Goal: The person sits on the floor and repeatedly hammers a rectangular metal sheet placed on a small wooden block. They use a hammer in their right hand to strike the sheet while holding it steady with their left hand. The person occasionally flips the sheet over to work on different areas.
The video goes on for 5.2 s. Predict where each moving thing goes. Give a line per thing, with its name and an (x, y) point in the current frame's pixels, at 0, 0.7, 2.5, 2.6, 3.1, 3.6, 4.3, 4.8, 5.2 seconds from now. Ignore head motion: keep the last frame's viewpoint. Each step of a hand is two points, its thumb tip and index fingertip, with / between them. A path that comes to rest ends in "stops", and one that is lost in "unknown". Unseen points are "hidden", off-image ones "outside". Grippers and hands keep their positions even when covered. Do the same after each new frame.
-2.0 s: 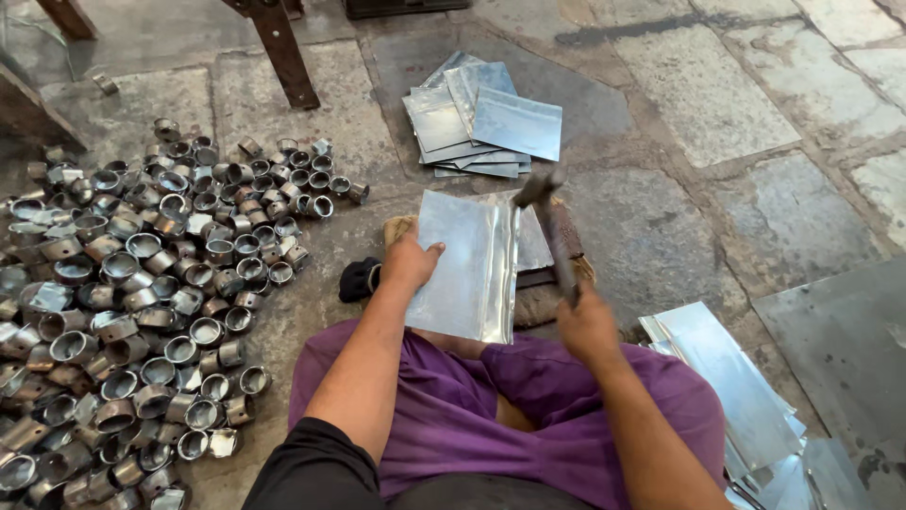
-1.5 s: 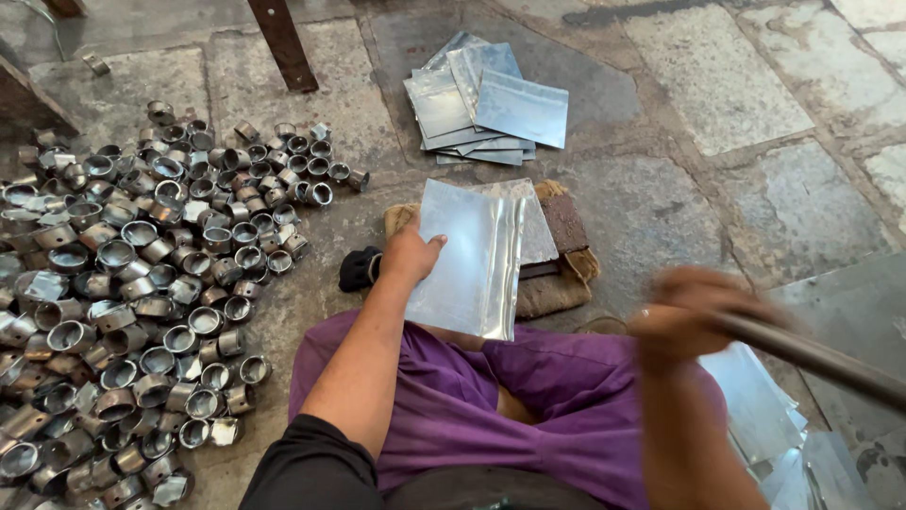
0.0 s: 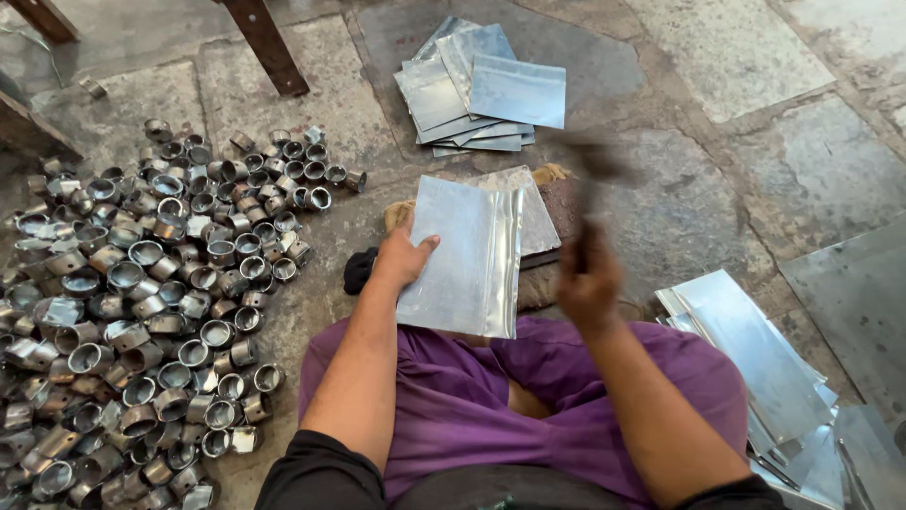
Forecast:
shiny metal sheet with a creased edge: (462, 258) (462, 262) (471, 251) (472, 249) (478, 247) (474, 244) (477, 239) stops
dark metal hammer: (587, 215) (530, 226) (665, 222) (539, 246) (860, 263) (720, 120) (782, 103) (560, 220) (858, 300)
left hand: (436, 241)/(413, 214) (436, 242)/(416, 212) (440, 230)/(429, 207) (439, 230)/(429, 208) (442, 226)/(429, 202) (435, 228)/(431, 219) (435, 219)/(436, 218) (430, 216)/(429, 215) (433, 213)/(437, 212)
right hand: (574, 241)/(577, 230) (543, 242)/(552, 215) (620, 260)/(616, 249) (559, 268)/(561, 248) (731, 254)/(750, 233) (681, 217)/(709, 179) (716, 199)/(749, 164) (575, 265)/(586, 245) (730, 268)/(748, 253)

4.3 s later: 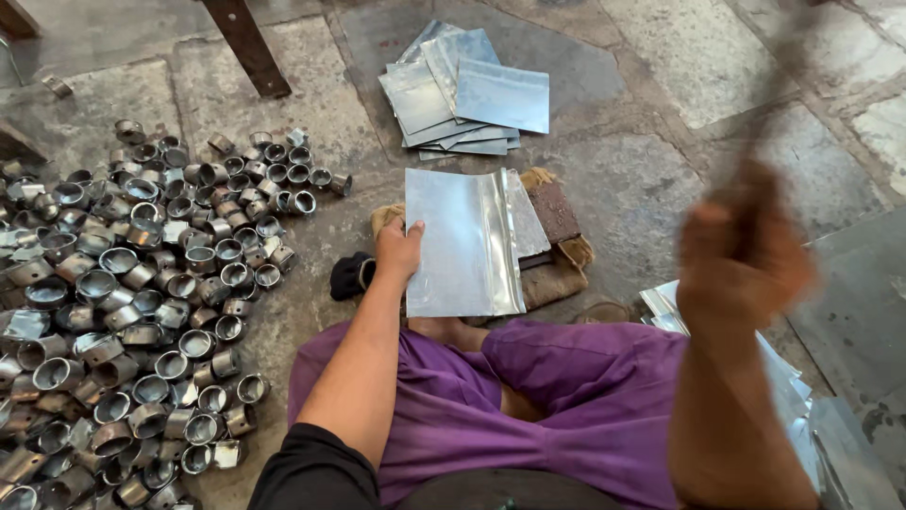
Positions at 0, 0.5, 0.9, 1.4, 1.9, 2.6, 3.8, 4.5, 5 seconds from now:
shiny metal sheet with a creased edge: (462, 244) (458, 240) (461, 239) (456, 232) (447, 235) (451, 226) (453, 219) (443, 210) (446, 213)
dark metal hammer: (762, 120) (546, 226) (826, 304) (803, 126) (529, 235) (540, 235) (594, 268) (524, 256) (528, 274)
left hand: (420, 223)/(420, 222) (415, 220)/(413, 219) (418, 216)/(421, 216) (412, 214)/(416, 212) (406, 217)/(408, 212) (414, 218)/(414, 210) (414, 213)/(412, 206) (404, 208)/(404, 205) (403, 206)/(405, 205)
right hand: (700, 208)/(730, 176) (560, 270)/(570, 251) (710, 274)/(726, 260) (720, 228)/(726, 211) (549, 277)/(554, 254) (557, 287)/(566, 270) (582, 302)/(592, 276) (549, 298)/(554, 273) (548, 320)/(554, 294)

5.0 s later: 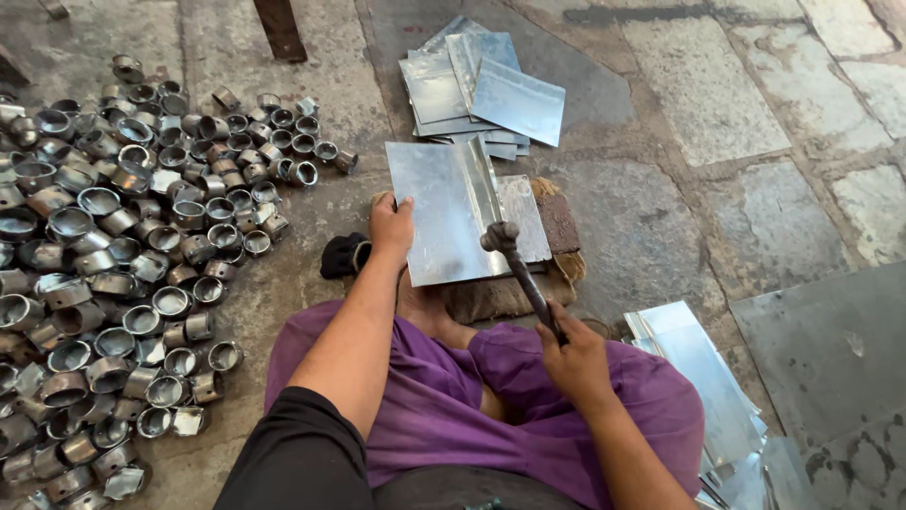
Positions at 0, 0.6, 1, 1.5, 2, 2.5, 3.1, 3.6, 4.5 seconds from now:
shiny metal sheet with a creased edge: (452, 211) (454, 209) (454, 211) (452, 218) (454, 226) (453, 231) (454, 236) (451, 238) (437, 227)
dark metal hammer: (527, 282) (753, 214) (528, 247) (516, 254) (521, 233) (545, 241) (555, 203) (512, 213) (536, 276)
left hand: (410, 197)/(412, 197) (417, 203)/(421, 186) (417, 207)/(421, 188) (415, 211)/(420, 197) (417, 220)/(422, 202) (417, 221)/(423, 205) (416, 225)/(422, 211) (413, 227)/(418, 210) (407, 238)/(395, 213)
right hand: (541, 330)/(550, 306) (670, 281)/(696, 250) (540, 284)/(549, 265) (534, 289)/(545, 262) (536, 265)/(544, 247) (541, 277)/(551, 256) (551, 239)/(564, 217) (519, 244)/(528, 229) (533, 295)/(542, 275)

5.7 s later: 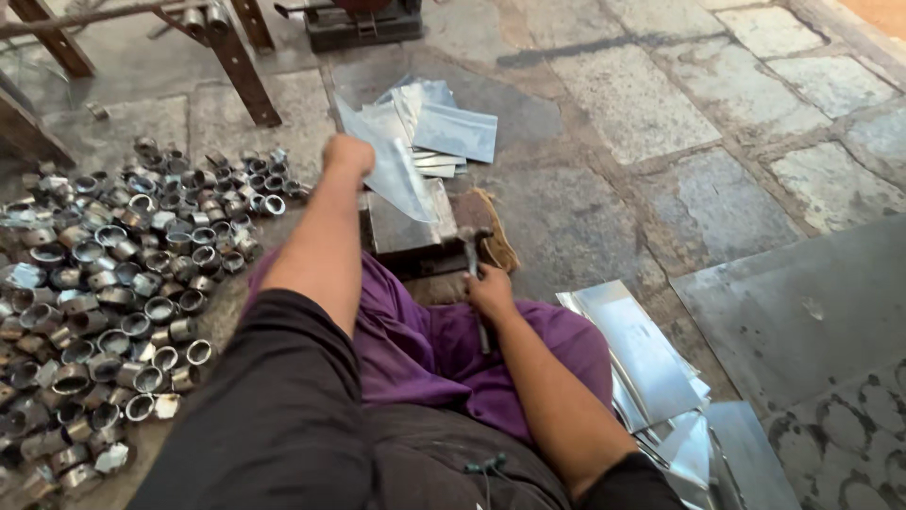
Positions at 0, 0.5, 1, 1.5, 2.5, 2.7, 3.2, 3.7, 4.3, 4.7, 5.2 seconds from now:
shiny metal sheet with a creased edge: (389, 163) (355, 184) (362, 170) (374, 169) (369, 163) (367, 158) (366, 160) (375, 169) (375, 161) stops
dark metal hammer: (473, 265) (433, 246) (445, 236) (442, 220) (499, 182) (413, 216) (503, 202) (496, 154) (464, 134) (405, 218) (413, 211)
left hand: (358, 158)/(353, 156) (328, 187)/(329, 182) (337, 176)/(334, 171) (353, 179)/(338, 166) (347, 170)/(335, 160) (344, 167)/(333, 158) (344, 166)/(333, 156) (348, 174)/(336, 165) (351, 166)/(337, 150) (352, 163)/(343, 146) (353, 162)/(343, 143)
right hand: (463, 273)/(466, 275) (426, 262)/(444, 242) (440, 256)/(455, 238) (437, 241)/(453, 225) (469, 189)/(476, 181) (416, 229)/(424, 213) (441, 206)/(455, 196) (466, 165)/(487, 142) (434, 165)/(456, 139) (410, 232)/(419, 214) (419, 228)/(424, 212)

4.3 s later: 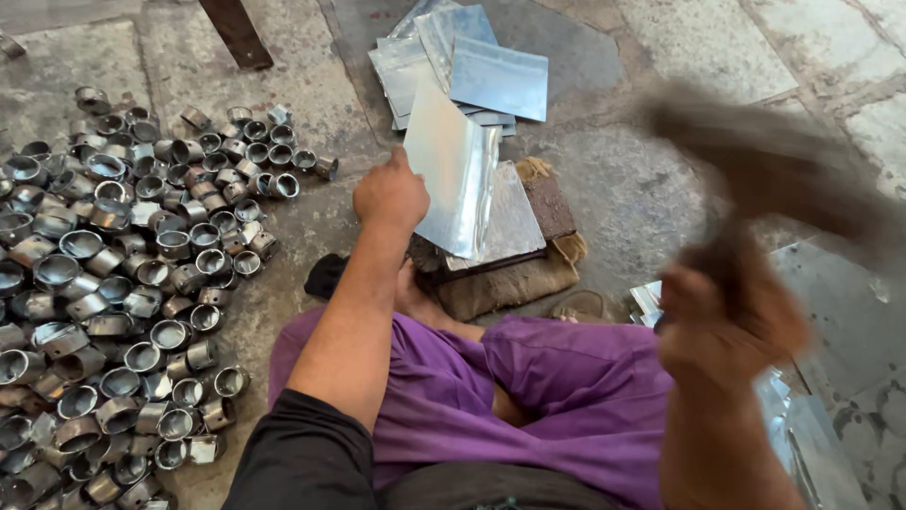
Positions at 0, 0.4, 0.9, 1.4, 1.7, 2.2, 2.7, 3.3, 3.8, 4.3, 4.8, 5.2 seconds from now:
shiny metal sheet with a creased edge: (450, 170) (458, 169) (458, 169) (457, 170) (455, 169) (450, 189) (446, 200) (474, 168) (430, 214) (434, 206) (436, 197) (437, 192)
dark metal hammer: (736, 234) (519, 265) (540, 262) (801, 319) (537, 245) (604, 261) (539, 264) (555, 270) (558, 270) (560, 264) (817, 301) (525, 280)
left hand: (420, 179)/(397, 155) (424, 177)/(405, 150) (425, 176)/(405, 146) (424, 176)/(403, 146) (424, 176)/(404, 148) (410, 201)/(396, 185) (408, 212)/(411, 193) (418, 116)/(425, 136) (373, 198)/(370, 208) (391, 203)/(383, 205) (413, 180)/(380, 197) (415, 177)/(382, 194)
right hand: (677, 277)/(703, 229) (531, 286)/(538, 258) (552, 287)/(557, 264) (723, 315)/(766, 272) (540, 276)/(552, 254) (586, 281)/(599, 263) (538, 285)/(543, 279) (547, 279)/(543, 282) (550, 276)/(545, 282) (547, 276)/(549, 270) (803, 308)/(802, 320) (548, 298)/(556, 282)

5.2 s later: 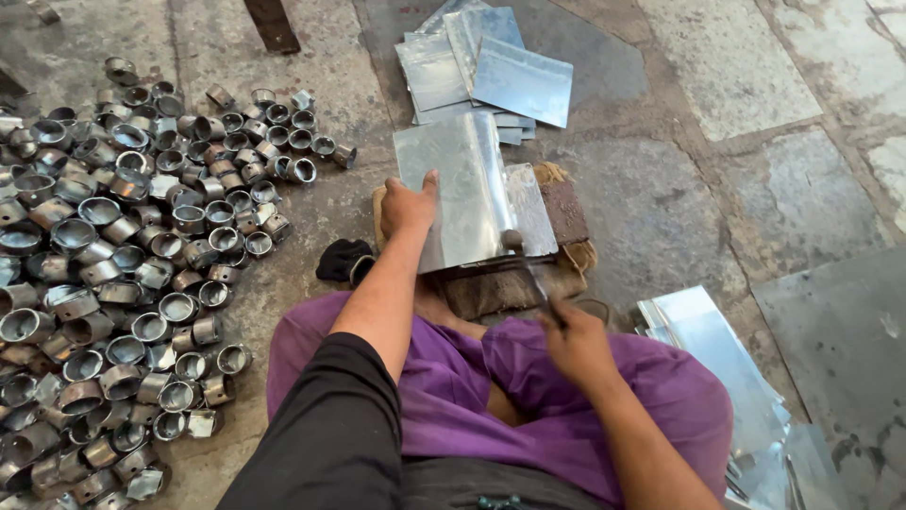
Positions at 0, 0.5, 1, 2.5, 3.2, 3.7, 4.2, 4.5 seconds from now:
shiny metal sheet with a creased edge: (454, 191) (452, 191) (456, 194) (455, 204) (457, 201) (466, 214) stops
dark metal hammer: (537, 285) (778, 357) (817, 343) (524, 267) (546, 244) (598, 273) (838, 359) (574, 231)
left hand: (435, 174)/(399, 188) (429, 175)/(393, 189) (432, 177)/(396, 189) (435, 190)/(402, 194) (434, 191)/(403, 196) (441, 198)/(410, 202) (447, 203)/(404, 197) (449, 201)/(407, 190)
right hand: (558, 305)/(567, 289) (668, 327)/(678, 310) (727, 357)/(734, 303) (547, 287)/(549, 272) (548, 276)/(548, 273) (591, 288)/(593, 279) (765, 355)/(782, 316) (578, 268)/(579, 261)

